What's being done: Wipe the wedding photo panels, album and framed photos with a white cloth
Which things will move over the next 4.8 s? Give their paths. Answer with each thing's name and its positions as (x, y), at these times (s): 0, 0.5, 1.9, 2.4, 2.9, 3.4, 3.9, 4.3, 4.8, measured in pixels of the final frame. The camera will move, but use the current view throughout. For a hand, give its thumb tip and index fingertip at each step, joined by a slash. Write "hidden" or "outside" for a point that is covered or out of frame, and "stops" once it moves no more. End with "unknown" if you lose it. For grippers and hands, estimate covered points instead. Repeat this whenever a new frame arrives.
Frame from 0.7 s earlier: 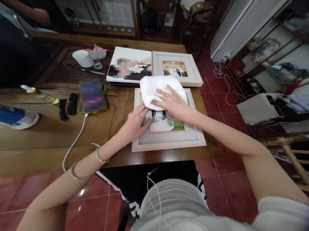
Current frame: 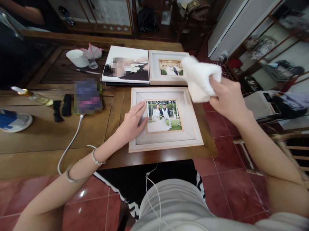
white cloth: (201, 79) (187, 94) (204, 140) (189, 94) (192, 121) (187, 98) (186, 111) (188, 124) (180, 101)
right hand: (212, 94)/(199, 84) (189, 109)/(174, 104) (211, 157)/(187, 152) (191, 111)/(176, 100) (195, 139)/(175, 134) (195, 114)/(176, 106) (188, 125)/(171, 124) (198, 140)/(172, 134) (183, 117)/(165, 114)

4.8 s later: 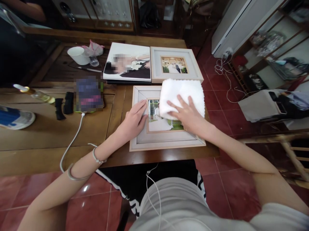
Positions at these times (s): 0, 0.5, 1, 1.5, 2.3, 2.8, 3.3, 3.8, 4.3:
white cloth: (182, 99) (181, 128) (175, 93) (177, 144) (157, 89) (193, 90) (207, 132) (198, 105) (179, 133)
right hand: (185, 116)/(166, 113) (193, 145)/(168, 144) (181, 110)/(161, 107) (191, 158)/(166, 162) (159, 102)/(142, 99) (194, 104)/(176, 101) (213, 153)/(189, 149) (202, 122)/(182, 119) (183, 150)/(169, 151)

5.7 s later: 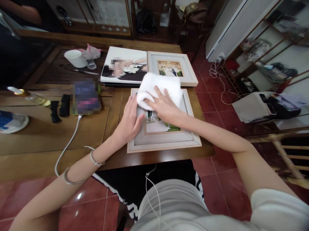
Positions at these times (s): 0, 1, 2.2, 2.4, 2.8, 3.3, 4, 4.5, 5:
white cloth: (160, 91) (184, 68) (194, 76) (186, 97) (198, 138) (184, 94) (178, 105) (168, 126) (185, 95)
left hand: (144, 116)/(141, 96) (143, 114)/(146, 103) stops
right hand: (160, 108)/(143, 101) (182, 97)/(162, 88) (195, 97)/(177, 88) (191, 112)/(172, 108) (214, 157)/(187, 158) (183, 113)/(167, 104) (179, 122)/(160, 113) (175, 143)/(154, 144) (193, 111)/(173, 109)

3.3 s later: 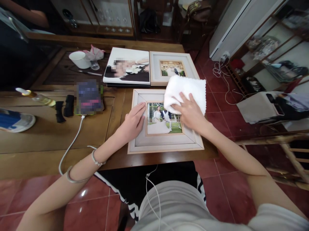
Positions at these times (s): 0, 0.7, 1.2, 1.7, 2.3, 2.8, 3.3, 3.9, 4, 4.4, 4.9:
white cloth: (185, 95) (180, 106) (169, 127) (187, 96) (187, 147) (194, 84) (196, 140) (181, 92) (182, 103) (178, 139) (164, 97)
left hand: (145, 116)/(149, 106) (145, 116)/(149, 106) (142, 117)/(148, 106) (143, 116)/(148, 106) (142, 116)/(148, 106) (142, 117)/(148, 106) (142, 117)/(148, 106) (142, 116)/(148, 106) (142, 116)/(148, 106) (142, 116)/(148, 106) (141, 113)/(142, 98)
right hand: (185, 114)/(168, 105) (181, 123)/(162, 113) (176, 144)/(155, 145) (195, 112)/(174, 110) (199, 159)/(174, 169) (198, 102)/(181, 98) (211, 159)/(182, 161) (179, 110)/(163, 103) (180, 121)/(164, 114) (186, 157)/(159, 155) (158, 116)/(145, 108)

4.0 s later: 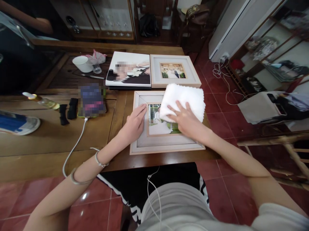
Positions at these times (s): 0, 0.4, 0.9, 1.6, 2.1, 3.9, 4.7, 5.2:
white cloth: (182, 104) (179, 141) (165, 99) (201, 118) (195, 125) (193, 144) (191, 138) (185, 128)
light wooden framed photo of a couple on a lawn: (166, 120) (166, 120) (166, 120) (166, 120) (162, 124) (173, 67) (176, 64) (176, 64)
white wedding portrait photo panel: (130, 69) (130, 69) (130, 69) (130, 69) (130, 69) (130, 69) (130, 68) (123, 82)
left hand: (144, 118)/(149, 107) (144, 118)/(150, 108) (142, 115)/(144, 100) (142, 115)/(139, 100) unknown
right hand: (181, 122)/(165, 115) (187, 158)/(160, 156) (159, 118)/(146, 110) (217, 140)/(196, 135) (205, 141)/(193, 144) (192, 69)/(196, 67) (200, 131)/(211, 129) (205, 124)/(210, 130)

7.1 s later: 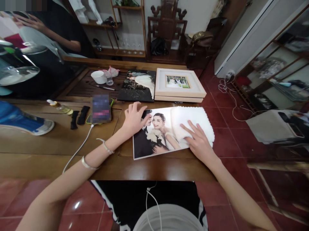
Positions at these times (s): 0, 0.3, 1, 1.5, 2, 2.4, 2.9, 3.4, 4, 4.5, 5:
white cloth: (192, 127) (191, 129) (184, 117) (183, 145) (180, 112) (184, 153) (181, 113) (183, 152) (182, 112) (182, 148) (181, 112)
left hand: (150, 116)/(147, 109) (152, 135)/(151, 121) (149, 134)/(151, 122) (149, 133)/(149, 122) (149, 133)/(149, 121) (146, 131)/(148, 120) stops
right hand: (193, 137)/(185, 142) (188, 143)/(180, 143) (173, 125)/(172, 124) (180, 166)/(175, 169) (178, 123)/(169, 120) (189, 177)/(174, 178) (176, 122)/(171, 120) (183, 175)/(171, 177) (175, 121)/(171, 121) (184, 171)/(173, 172) (172, 121)/(169, 122)

